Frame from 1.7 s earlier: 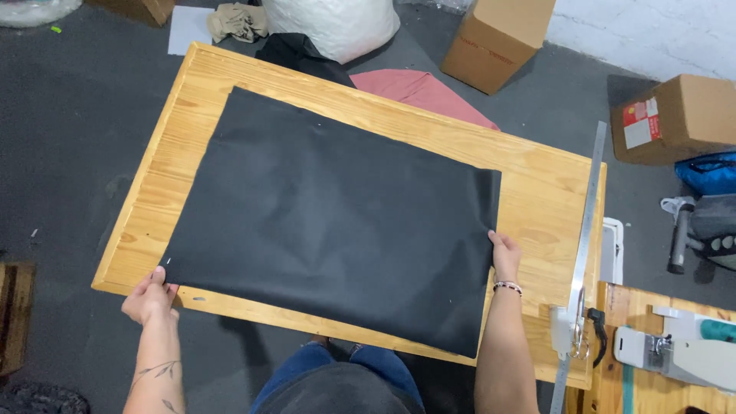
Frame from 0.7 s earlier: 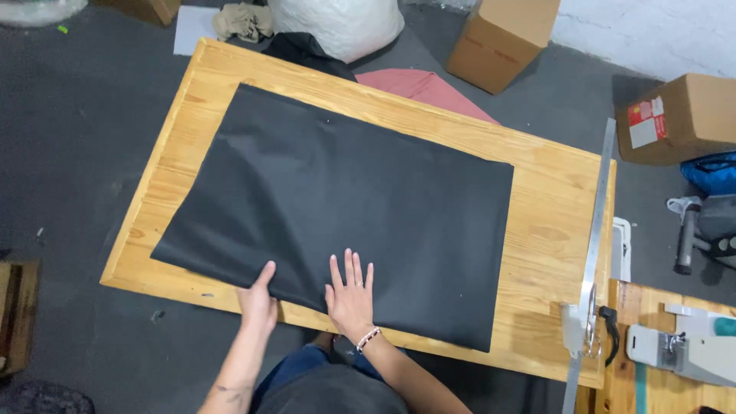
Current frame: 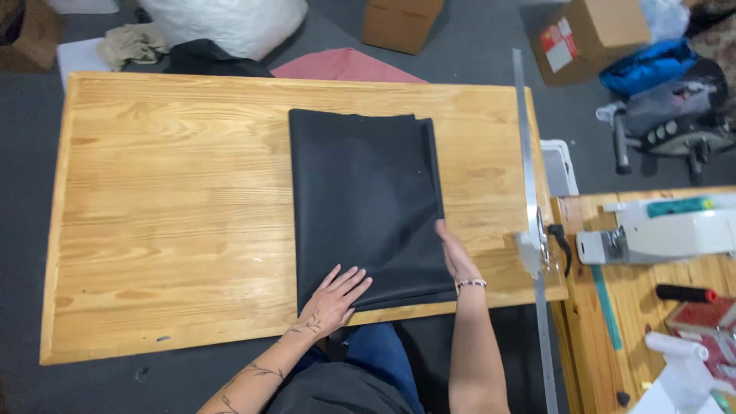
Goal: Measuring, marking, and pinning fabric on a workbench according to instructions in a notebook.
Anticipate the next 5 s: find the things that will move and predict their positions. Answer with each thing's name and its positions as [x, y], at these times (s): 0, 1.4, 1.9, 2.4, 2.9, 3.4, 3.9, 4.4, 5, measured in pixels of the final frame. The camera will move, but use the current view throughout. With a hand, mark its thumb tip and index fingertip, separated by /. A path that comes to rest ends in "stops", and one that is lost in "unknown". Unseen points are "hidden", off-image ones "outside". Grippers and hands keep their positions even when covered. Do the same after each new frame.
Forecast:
smaller black fabric piece: [366, 209] [375, 221] [369, 226] [358, 255] [361, 298] outside outside outside outside
left hand: [354, 306]/[373, 279] [319, 205]/[314, 215] [285, 182]/[285, 176] [315, 224]/[286, 192] [329, 264]/[319, 254] outside outside outside outside
right hand: [447, 225]/[438, 228] [441, 217]/[441, 220] [469, 212]/[473, 202] [426, 269]/[454, 247] [417, 336]/[438, 333] outside outside outside outside

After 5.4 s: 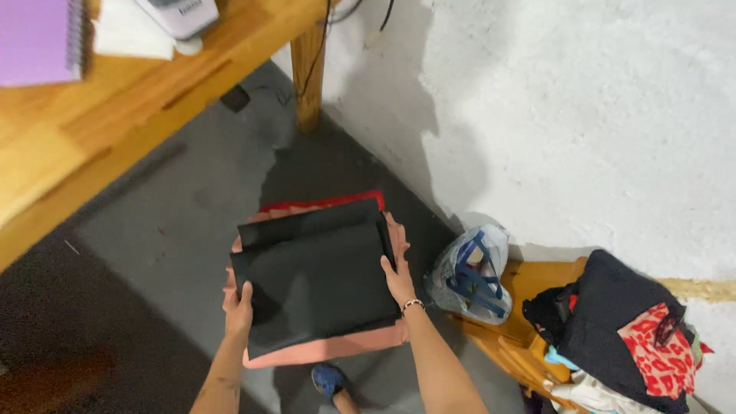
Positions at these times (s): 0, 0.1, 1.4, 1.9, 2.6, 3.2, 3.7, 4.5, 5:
smaller black fabric piece: [316, 287] [316, 280] [331, 294] [326, 289] [298, 299] [298, 299] [298, 299] hidden hidden
left hand: [247, 276]/[236, 274] [255, 267]/[240, 270] [277, 283]/[256, 282] [262, 290]/[251, 288] [231, 406]/[223, 396] outside outside outside outside
right hand: [382, 248]/[397, 227] [385, 249]/[391, 236] [384, 276]/[400, 276] [386, 276]/[397, 271] [324, 376]/[328, 353] outside outside outside outside

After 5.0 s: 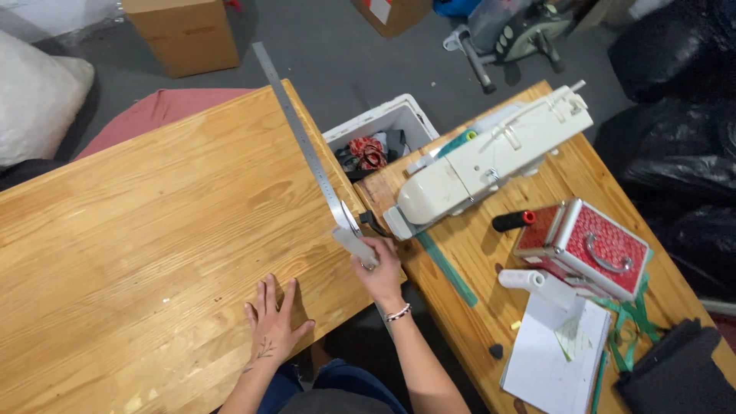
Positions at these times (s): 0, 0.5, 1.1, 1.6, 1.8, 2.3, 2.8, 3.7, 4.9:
small clear plastic box: [353, 245] [487, 253] [482, 252] [482, 252] [482, 252] [482, 252] [482, 252] [482, 252] hidden
left hand: [312, 322]/[292, 279] [316, 323]/[293, 278] [389, 286]/[383, 275] [424, 240]/[415, 251] [413, 231]/[424, 243] [413, 237]/[409, 244] [390, 208]/[385, 212] [234, 320]/[189, 287] outside
right hand: [353, 258]/[362, 241] [477, 251]/[494, 249] [407, 242]/[424, 238] [416, 253]/[415, 256] [411, 257]/[411, 261] [427, 231]/[419, 222] [418, 245]/[413, 229] [282, 296]/[278, 278] outside

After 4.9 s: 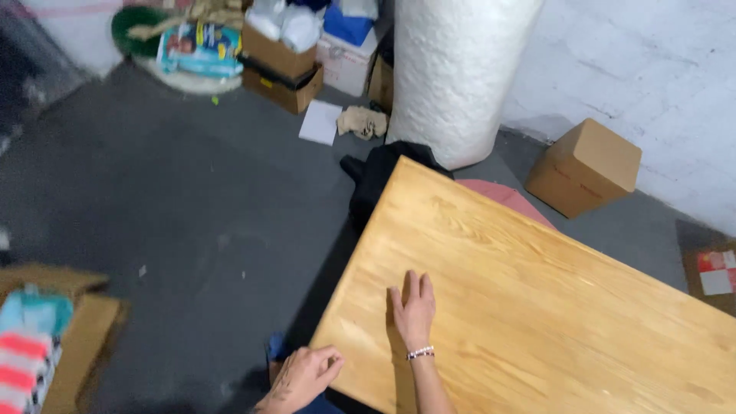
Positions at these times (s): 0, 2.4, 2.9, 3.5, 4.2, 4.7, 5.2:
large black fabric sheet: [385, 173] [427, 215] [458, 159] [447, 238] [393, 213] [422, 250] [424, 260]
left hand: [340, 360]/[334, 368] [446, 153]/[448, 147] [557, 112]/[564, 130] [411, 285]/[431, 294] [419, 304]/[432, 309] [481, 367]/[497, 363] [513, 408]/[523, 394]

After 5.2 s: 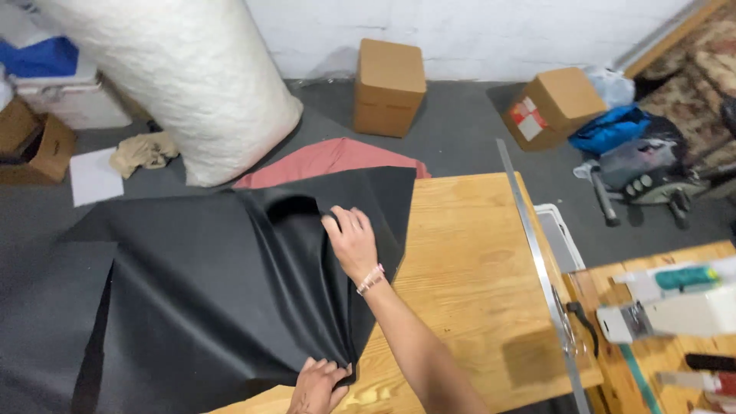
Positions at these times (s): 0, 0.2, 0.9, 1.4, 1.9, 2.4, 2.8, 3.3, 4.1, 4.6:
large black fabric sheet: [230, 287] [227, 286] [289, 237] [299, 122] [313, 192] [295, 295] [318, 320] [322, 361] [315, 340] [307, 317]
left hand: [346, 390]/[353, 369] [366, 383]/[348, 365] [249, 261]/[250, 256] [132, 84]/[142, 69] [84, 214]/[87, 213] [73, 357]/[93, 362] outside outside outside [188, 253]/[166, 237]
right hand: [336, 221]/[327, 220] [325, 204]/[338, 183] [493, 196]/[462, 197] [483, 85]/[472, 82] [509, 227]/[498, 221] [500, 342]/[515, 368] [521, 362]/[521, 382] outside [418, 351]/[439, 324] [406, 346]/[428, 320]

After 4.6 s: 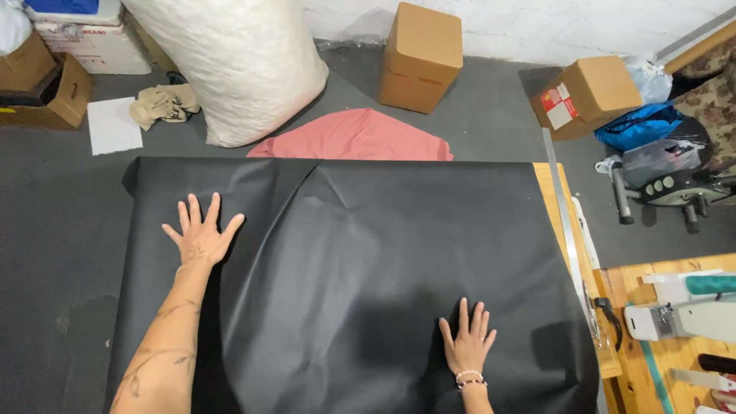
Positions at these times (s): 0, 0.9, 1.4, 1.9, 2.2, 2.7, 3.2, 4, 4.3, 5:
large black fabric sheet: [351, 287] [345, 277] [348, 221] [348, 221] [566, 335] [596, 337] [652, 401] stops
left hand: [240, 214]/[215, 196] [220, 231]/[190, 207] [377, 300]/[373, 266] [520, 405]/[524, 347] [539, 402]/[525, 347] [552, 410]/[595, 386] outside outside outside outside
right hand: [441, 323]/[464, 301] [434, 358]/[460, 336] [453, 381]/[468, 360] [551, 389]/[579, 386] [583, 396]/[574, 392] outside outside outside outside outside

